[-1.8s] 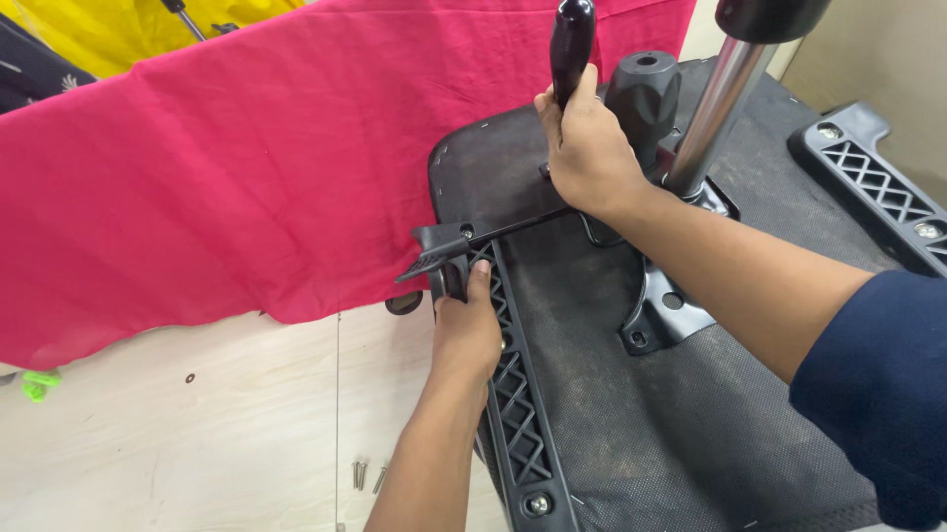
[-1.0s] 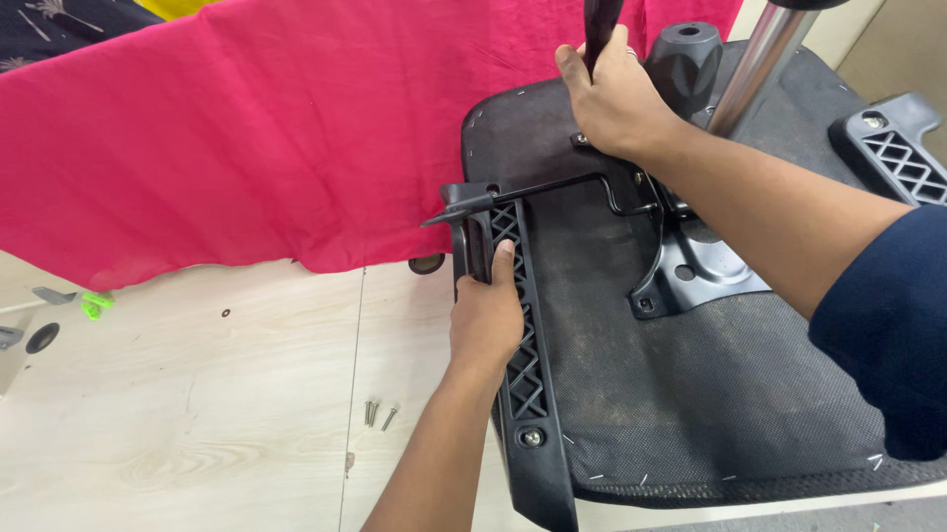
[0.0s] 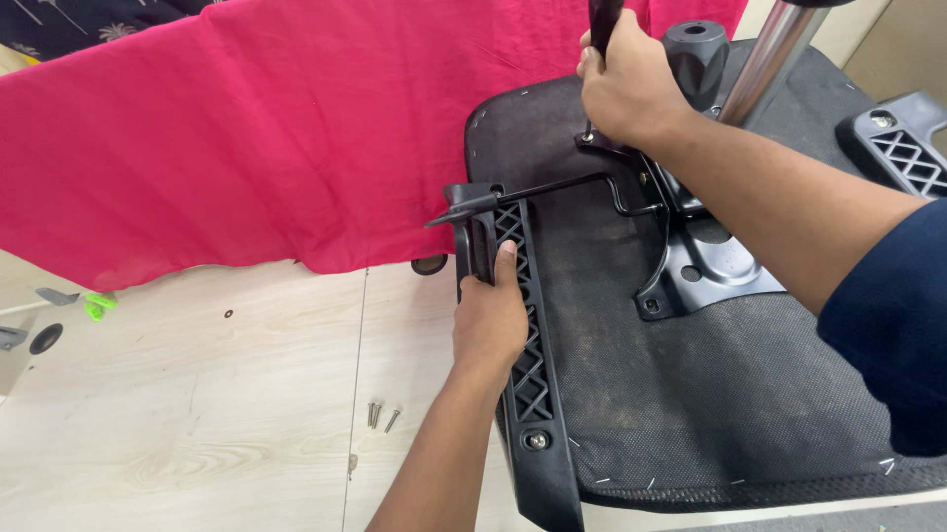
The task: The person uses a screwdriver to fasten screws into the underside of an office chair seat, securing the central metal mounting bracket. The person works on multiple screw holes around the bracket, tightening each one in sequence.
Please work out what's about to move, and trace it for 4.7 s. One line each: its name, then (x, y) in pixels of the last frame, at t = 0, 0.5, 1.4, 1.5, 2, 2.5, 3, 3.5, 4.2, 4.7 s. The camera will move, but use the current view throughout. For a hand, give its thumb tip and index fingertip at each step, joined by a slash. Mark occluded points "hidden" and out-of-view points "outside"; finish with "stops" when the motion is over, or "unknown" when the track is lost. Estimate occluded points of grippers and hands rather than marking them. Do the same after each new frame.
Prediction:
black-handled screwdriver: (601, 33) (582, 37) (595, 27) (587, 33) (596, 38) (600, 27) (609, 16) (590, 15) (596, 18) (559, 11)
right hand: (583, 51)/(592, 42) (563, 63)/(590, 39) (577, 56)/(593, 39) (557, 55)/(589, 33) (574, 54)/(583, 43) (583, 58)/(593, 44) (585, 45)/(601, 24) (566, 58)/(592, 32) (578, 53)/(579, 38) (555, 45)/(551, 48)

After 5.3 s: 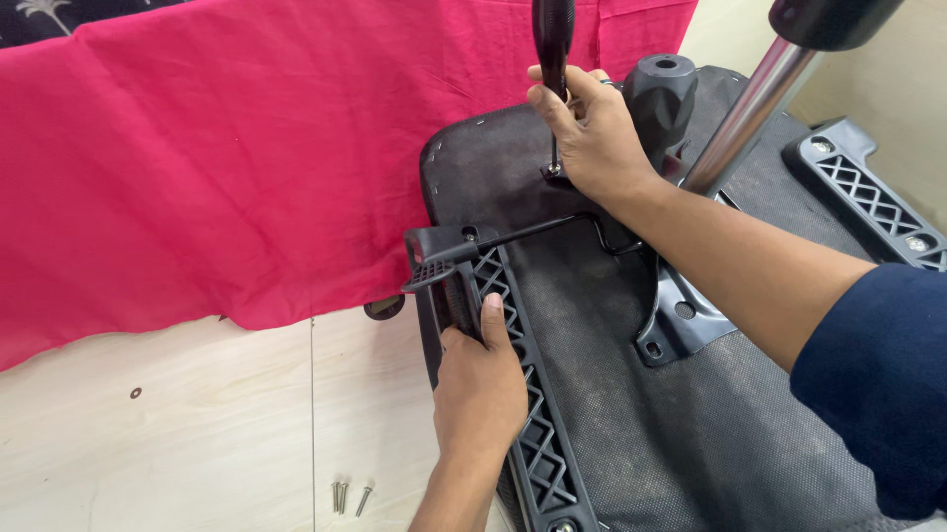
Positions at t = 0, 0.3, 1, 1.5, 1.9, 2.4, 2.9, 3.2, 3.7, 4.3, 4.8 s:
black-handled screwdriver: (553, 62) (533, 62) (573, 70) (573, 70) (567, 66) (556, 59) (547, 74) (568, 76) (572, 69) (574, 84) (578, 107)
left hand: (492, 296)/(467, 340) (493, 300)/(463, 338) (467, 253)/(436, 260) (443, 269)/(438, 247) (434, 267)/(456, 242) (450, 286)/(431, 258) (448, 286)/(416, 255) (454, 288)/(467, 264) (452, 289)/(477, 267) (460, 294)/(464, 264) (463, 296)/(460, 260)
right hand: (530, 94)/(530, 83) (533, 96)/(544, 71) (541, 84)/(547, 101) (544, 80)/(558, 85) (549, 81)/(564, 59) (538, 72)/(551, 59) (533, 98)/(546, 87) (558, 81)/(562, 65) (562, 95)/(569, 86) (558, 88)/(572, 83) (555, 95)/(563, 110)

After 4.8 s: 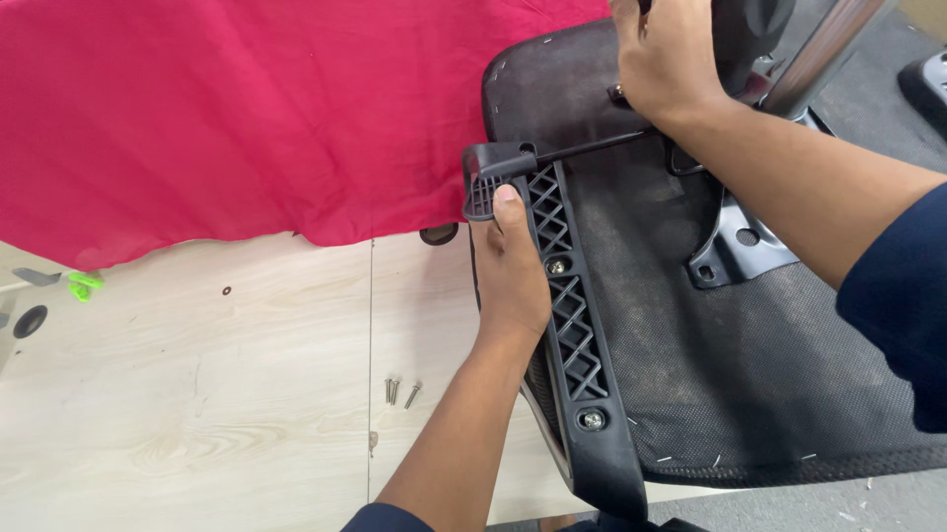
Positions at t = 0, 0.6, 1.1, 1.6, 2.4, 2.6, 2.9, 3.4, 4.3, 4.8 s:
black-handled screwdriver: (644, 7) hidden hidden hidden hidden hidden outside (639, 1) outside outside
left hand: (506, 191)/(508, 169) (506, 189)/(503, 169) (510, 187)/(502, 169) (511, 190)/(506, 170) (511, 192)/(515, 178) (509, 193)/(520, 184) (501, 194)/(519, 187) (498, 194)/(520, 186) (497, 195)/(521, 192) (496, 194)/(533, 204)
right hand: outside/(626, 13) (631, 3)/(635, 34) (643, 7)/(640, 38) unknown

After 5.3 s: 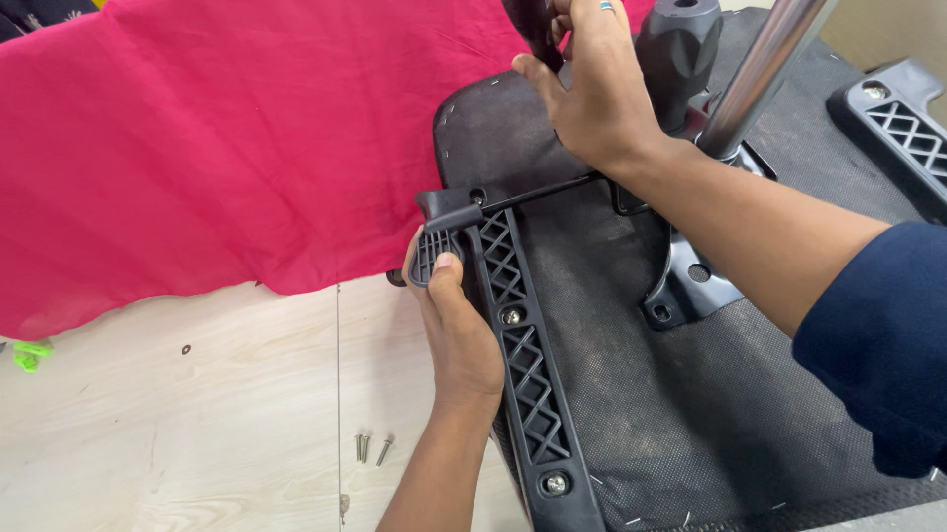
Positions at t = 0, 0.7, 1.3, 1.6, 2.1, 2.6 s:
black-handled screwdriver: (537, 33) (571, 5) (516, 50) (510, 120) (481, 165) (438, 178)
left hand: (445, 258)/(452, 230) (443, 256)/(422, 220) (443, 251)/(414, 216) (439, 248)/(414, 204) (375, 205)/(439, 204) (430, 146)/(447, 198)
right hand: (520, 62)/(546, 13) outside/(571, 1) (526, 69)/(535, 58) (504, 126)/(520, 132) (477, 175)/(497, 172) (452, 191)/(471, 188)

